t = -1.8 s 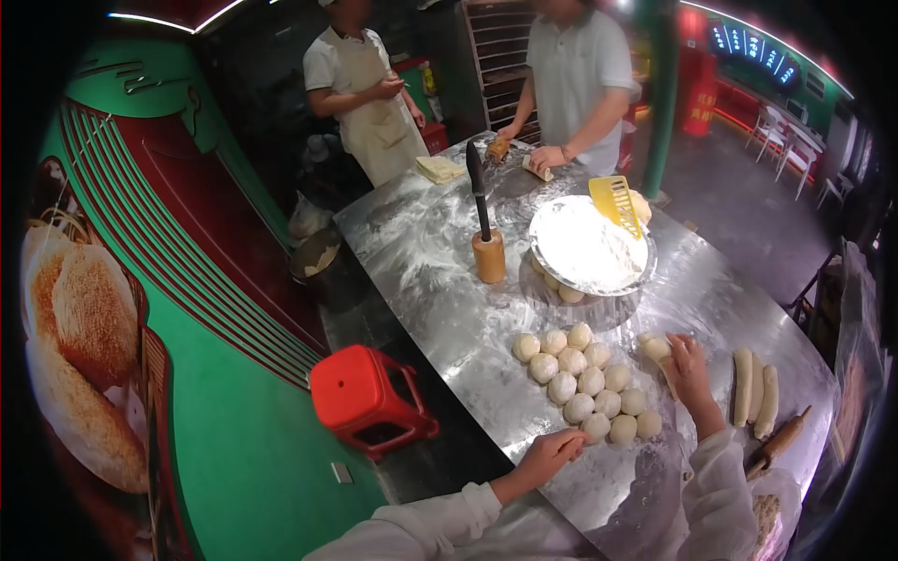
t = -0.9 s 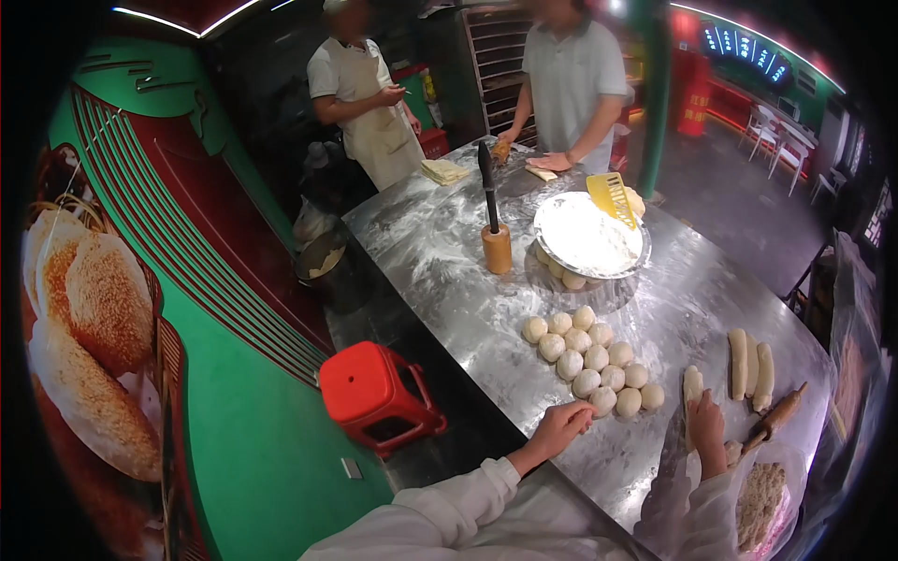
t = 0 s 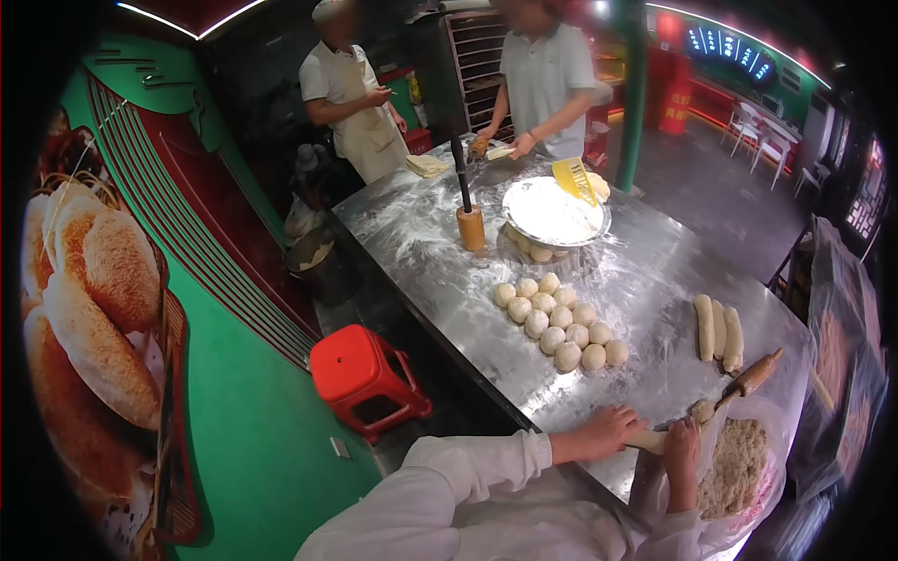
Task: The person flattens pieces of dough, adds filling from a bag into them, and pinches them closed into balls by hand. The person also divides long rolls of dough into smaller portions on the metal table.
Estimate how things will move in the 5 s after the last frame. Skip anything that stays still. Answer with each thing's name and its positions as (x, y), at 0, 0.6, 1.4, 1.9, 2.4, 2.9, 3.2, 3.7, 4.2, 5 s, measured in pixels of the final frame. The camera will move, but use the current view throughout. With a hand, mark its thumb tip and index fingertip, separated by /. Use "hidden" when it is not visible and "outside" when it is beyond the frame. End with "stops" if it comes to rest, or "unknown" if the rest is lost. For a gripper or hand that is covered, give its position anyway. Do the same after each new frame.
long dough roll: (648, 440) (630, 408) (628, 426) (627, 427) (634, 432) (652, 412) (647, 425) (624, 409) (651, 411) (642, 424)
left hand: (624, 446)/(646, 425) (616, 421)/(631, 398) (602, 425)/(621, 402) (589, 414)/(601, 396) (623, 441)/(640, 413) (664, 403)/(663, 412) (660, 380)/(668, 411) (643, 369)/(652, 378) (654, 385)/(661, 410) (654, 396)/(640, 382)
right hand: (668, 430)/(668, 428) (628, 423)/(640, 399) (643, 453)/(650, 430) (682, 460)/(698, 440) (641, 453)/(655, 425) (678, 414)/(671, 397) (653, 403)/(658, 394) (674, 395)/(698, 375) (650, 413)/(663, 392) (620, 437)/(647, 406)

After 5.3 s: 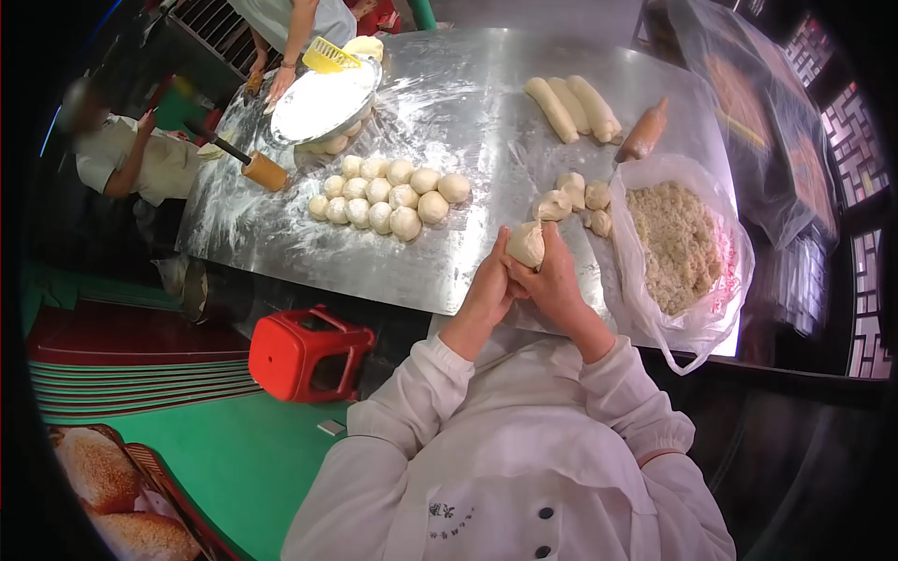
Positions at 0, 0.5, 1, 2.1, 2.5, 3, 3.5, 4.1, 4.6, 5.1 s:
long dough roll: (553, 109) (553, 109) (544, 98) (514, 274) (520, 278) (512, 273) (524, 273) (523, 275) (525, 270) (526, 251)
left hand: (503, 233)/(533, 239) (573, 161)/(572, 133) (554, 112)/(550, 103) (497, 294)/(506, 248) (497, 296)/(501, 256) (490, 286)/(481, 247) (508, 288)/(507, 255) (503, 287)/(501, 254) (516, 290)/(506, 247) (531, 227)/(548, 243)
right hand: (507, 264)/(528, 234) (575, 254)/(573, 232) (548, 226)/(541, 199) (535, 294)/(532, 260) (551, 292)/(545, 263) (547, 289)/(545, 253) (549, 288)/(549, 256) (547, 290)/(551, 261) (552, 284)/(554, 257) (534, 241)/(525, 227)

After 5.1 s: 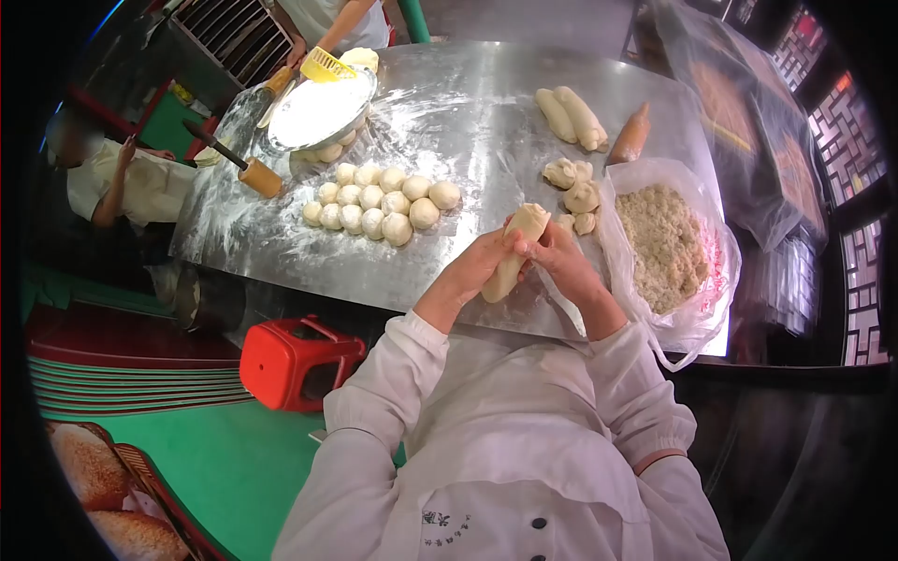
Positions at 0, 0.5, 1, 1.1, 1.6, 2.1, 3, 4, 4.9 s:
round dough piece: hidden hidden hidden hidden hidden hidden hidden (518, 254) (551, 257)
round dough piece: hidden hidden hidden hidden hidden (529, 208) (525, 186) stops
left hand: (519, 228)/(535, 245) (495, 219)/(519, 243) (491, 212)/(520, 226) (496, 217)/(525, 237) (487, 195)/(499, 197) (499, 233)/(519, 237) (510, 275)/(515, 245) (538, 260)/(536, 244) (565, 248)/(572, 241)
right hand: (521, 241)/(513, 229) (508, 214)/(514, 201) (500, 259)/(510, 227) (504, 254)/(513, 228) (507, 252)/(517, 215) (520, 229)/(531, 206) (549, 281)/(556, 264) (537, 272)/(536, 256) (642, 260)/(649, 245)

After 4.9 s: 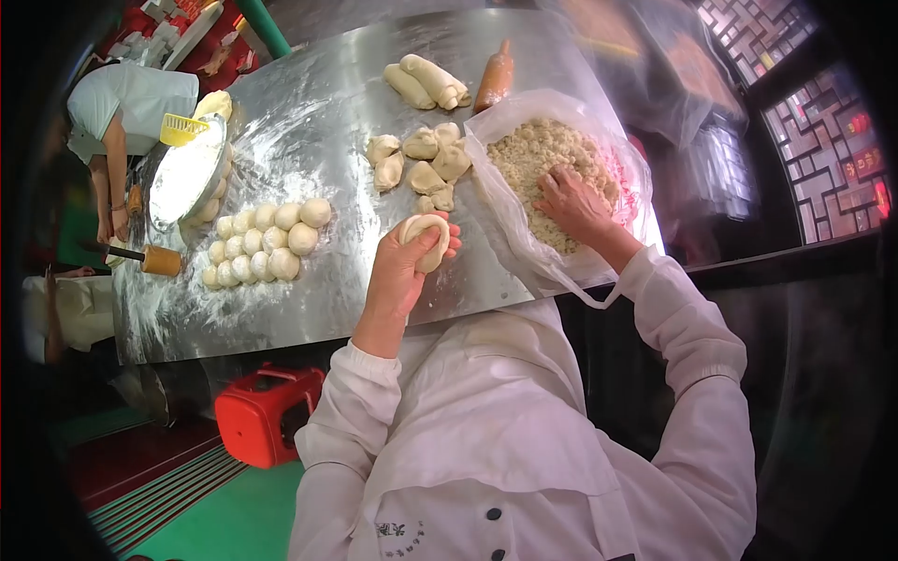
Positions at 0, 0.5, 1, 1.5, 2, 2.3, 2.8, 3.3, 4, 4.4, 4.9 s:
round dough piece: (425, 241) (526, 175) (545, 167) (546, 171) (498, 175) (455, 202) (417, 212) (338, 242) (253, 197) (246, 199) (242, 205)
left hand: (435, 227)/(443, 215) (533, 153)/(538, 155) (570, 162)/(566, 156) (541, 132)/(558, 140) (497, 174)/(515, 168) (435, 178)/(464, 172) (356, 213)/(399, 227) (308, 205)/(328, 223) (255, 178)/(251, 188) (249, 193)/(241, 194) (233, 199)/(229, 196)
right hand: (538, 203)/(541, 184) (569, 185)/(570, 159) (571, 173)/(570, 165) (550, 197)/(565, 137) (500, 182)/(495, 153) (449, 213)/(446, 190) (394, 224)/(403, 218) (359, 268)/(349, 224) (439, 264)/(423, 233) stops

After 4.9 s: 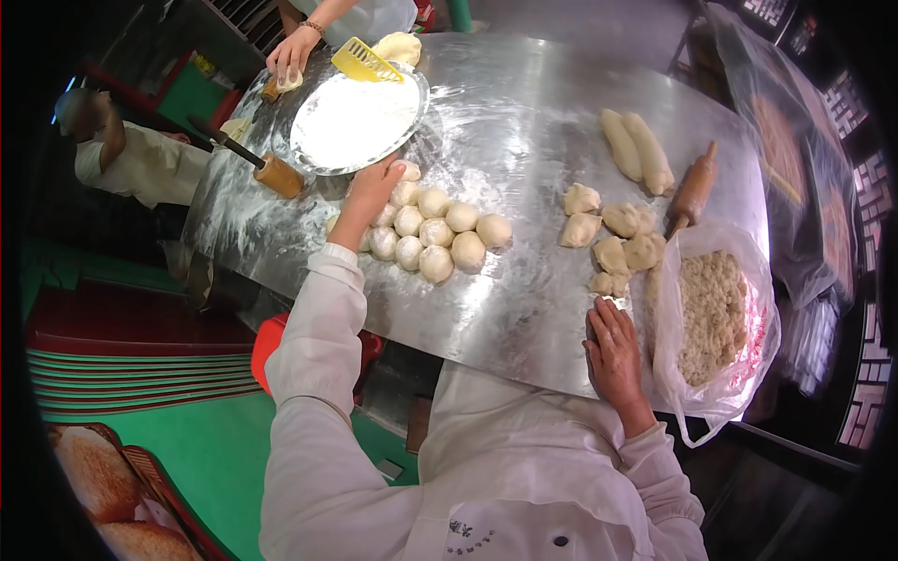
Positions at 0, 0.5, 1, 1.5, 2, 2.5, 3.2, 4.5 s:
round dough piece: (579, 230) (579, 230) (579, 230) (579, 230) (579, 230) (579, 230) (579, 230) (537, 318)
left hand: (402, 164)/(395, 155) (379, 170)/(380, 168) (423, 172)/(417, 147) (401, 174)/(392, 163) (310, 149)/(321, 145) (323, 189)/(333, 184) (503, 304)/(511, 291) (544, 336)/(543, 313)
right hand: (593, 343)/(594, 315) (594, 343)/(593, 316) (595, 342)/(593, 315) (594, 343)/(593, 313) (594, 343)/(592, 317) (595, 344)/(593, 319) (594, 343)/(596, 317) (601, 337)/(613, 325)

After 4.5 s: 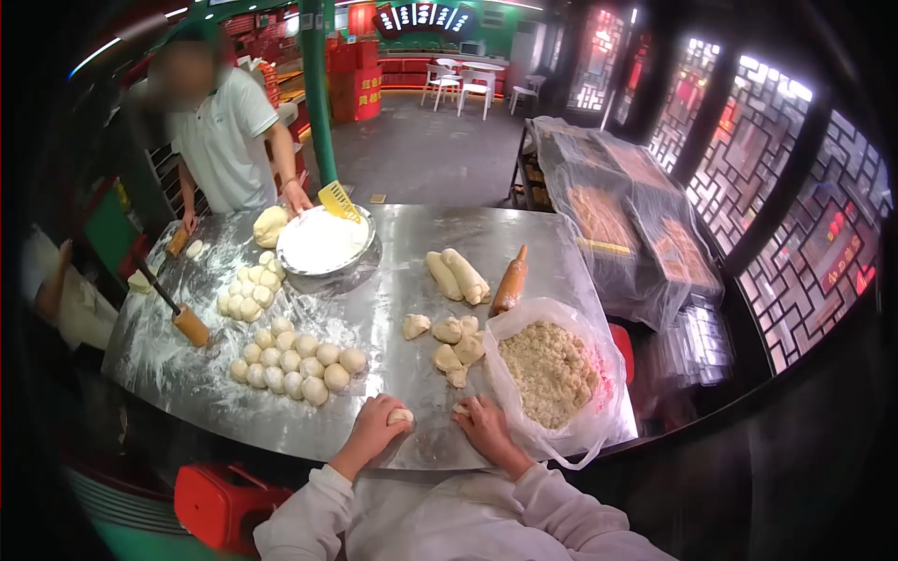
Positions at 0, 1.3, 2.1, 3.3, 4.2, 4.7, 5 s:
round dough piece: (400, 417) (420, 399) (400, 404) (398, 405) stops
left hand: (407, 426)/(401, 410) (435, 402)/(432, 395) (413, 410)/(408, 392) (390, 405)/(396, 384) (380, 400)/(402, 399) (383, 400)/(401, 400) (392, 404)/(403, 399)
right hand: (456, 418)/(463, 407) (437, 411)/(434, 404) (439, 405)/(437, 381) (458, 419)/(454, 392) (546, 368)/(554, 361) (533, 369)/(537, 368) (527, 373)/(534, 367)

